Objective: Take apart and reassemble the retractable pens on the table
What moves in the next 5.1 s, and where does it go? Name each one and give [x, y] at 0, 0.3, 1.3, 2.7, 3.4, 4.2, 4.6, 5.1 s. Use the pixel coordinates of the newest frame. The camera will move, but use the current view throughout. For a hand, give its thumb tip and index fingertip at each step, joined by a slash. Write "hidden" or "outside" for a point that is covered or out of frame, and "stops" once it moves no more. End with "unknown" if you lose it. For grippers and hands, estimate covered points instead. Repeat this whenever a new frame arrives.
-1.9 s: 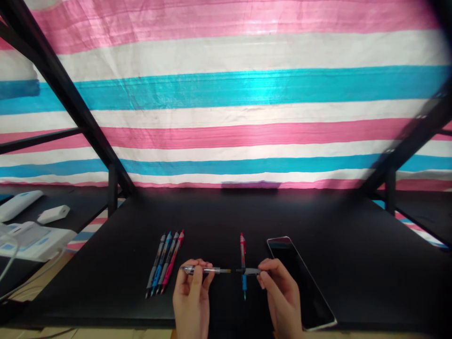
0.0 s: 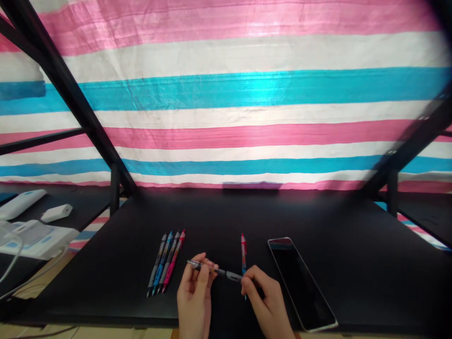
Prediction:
gray retractable pen: [219, 271] [219, 270] [219, 272] [201, 275] [181, 255] [182, 255] [188, 238] [182, 255]
left hand: [208, 263]/[203, 255] [205, 263]/[202, 255] [207, 264]/[204, 253] [201, 244]/[195, 235] [188, 229]/[184, 217] [194, 231]/[192, 219] [192, 243]/[196, 230] [235, 269]/[247, 265]
right hand: [243, 275]/[243, 294] [239, 278]/[240, 283] [241, 277]/[253, 303] [248, 276]/[239, 290] [245, 276]/[240, 292] [242, 278]/[240, 294] [239, 277]/[239, 293] [274, 267]/[268, 282]

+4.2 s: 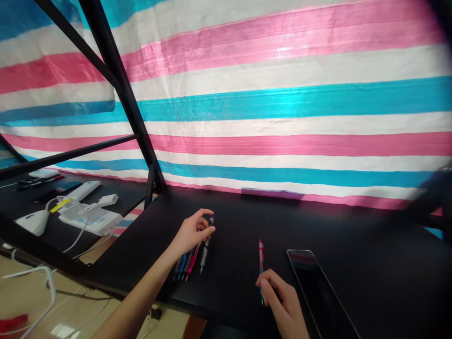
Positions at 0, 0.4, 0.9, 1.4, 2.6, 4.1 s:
gray retractable pen: [206, 247] [210, 234] [205, 248] stops
red pen with blue grip: [261, 269] [261, 269] [261, 269] [247, 260] [242, 268] [240, 265]
left hand: [216, 228]/[214, 217] [212, 240]/[216, 228] [253, 271]/[265, 269] [242, 256]/[254, 260] [240, 261]/[236, 260] [236, 261]/[235, 259]
right hand: [260, 278]/[257, 295] [258, 278]/[256, 294] [294, 274]/[286, 288] [277, 268]/[267, 275] [262, 275]/[256, 282] [269, 269]/[266, 284]

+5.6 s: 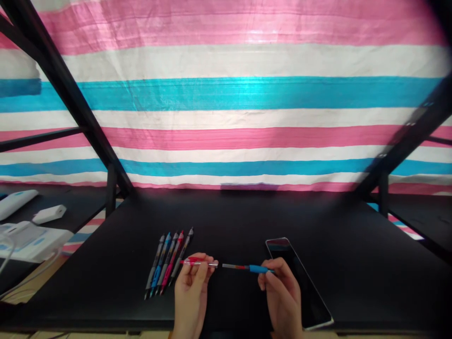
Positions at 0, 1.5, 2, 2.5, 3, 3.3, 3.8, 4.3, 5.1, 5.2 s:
red pen with blue grip: [227, 266] [224, 271] [220, 268] [221, 269] [219, 269] [220, 271] [217, 276] [202, 276] [187, 286] [188, 284]
left hand: [206, 260]/[203, 256] [218, 267]/[216, 267] [215, 265]/[212, 263] [215, 265]/[211, 263] [215, 264]/[212, 262] [214, 265]/[212, 263] [213, 268]/[213, 268] [203, 255]/[191, 234] [202, 248]/[196, 232] [202, 249]/[194, 233]
right hand: [268, 269]/[267, 270] [247, 274]/[245, 273] [245, 277]/[245, 258] [245, 273]/[241, 273] [243, 275]/[240, 285] [242, 276]/[245, 294] [242, 274]/[250, 301] [247, 273]/[242, 299] [243, 274]/[243, 299] [242, 275]/[243, 300]

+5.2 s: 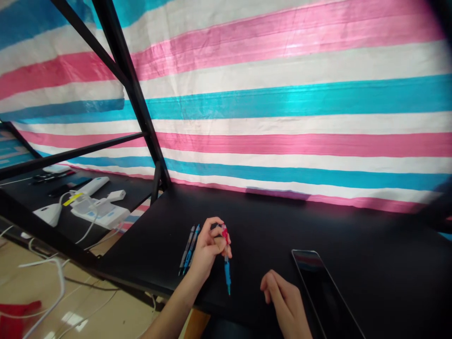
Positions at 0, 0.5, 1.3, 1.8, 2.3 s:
red pen with blue grip: [227, 259] [223, 248] [219, 246] [209, 266] [209, 266]
left hand: [230, 241]/[223, 226] [226, 232]/[219, 217] [227, 235]/[232, 221] [224, 238]/[231, 232] outside
right hand: [267, 273]/[265, 298] [266, 273]/[265, 298] [264, 275]/[265, 298] [263, 272]/[264, 296] [279, 209]/[282, 203]

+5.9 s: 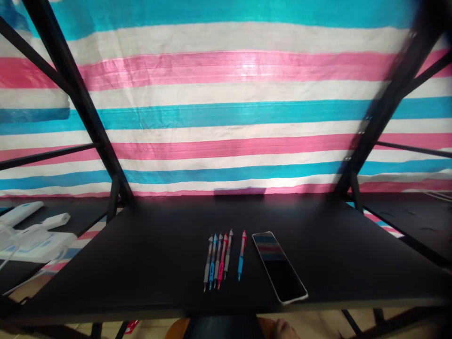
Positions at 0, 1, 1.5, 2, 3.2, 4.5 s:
gray retractable pen: [208, 263] [208, 263] [208, 263] [208, 263] [209, 253] [203, 229]

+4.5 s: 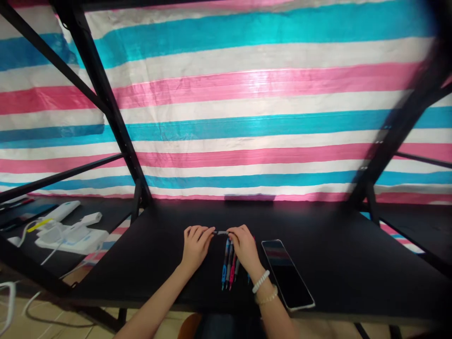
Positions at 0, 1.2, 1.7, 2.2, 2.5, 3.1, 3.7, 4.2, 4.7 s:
gray retractable pen: [215, 233] [218, 248] [221, 248] [222, 254] [222, 257] stops
left hand: [210, 235]/[217, 230] [207, 256]/[203, 251] [212, 244]/[209, 243] [210, 249]/[208, 247] [213, 250]/[208, 249] [209, 250]/[206, 248] [210, 249]/[207, 248] [209, 249]/[206, 247] [207, 249]/[202, 250]
right hand: [232, 232]/[226, 233] [237, 248]/[233, 248] [238, 244]/[235, 247] [239, 247]/[239, 261] [240, 250]/[240, 263] [241, 250]/[236, 253] [243, 249]/[241, 259] [242, 251]/[240, 261] [253, 250]/[253, 248]

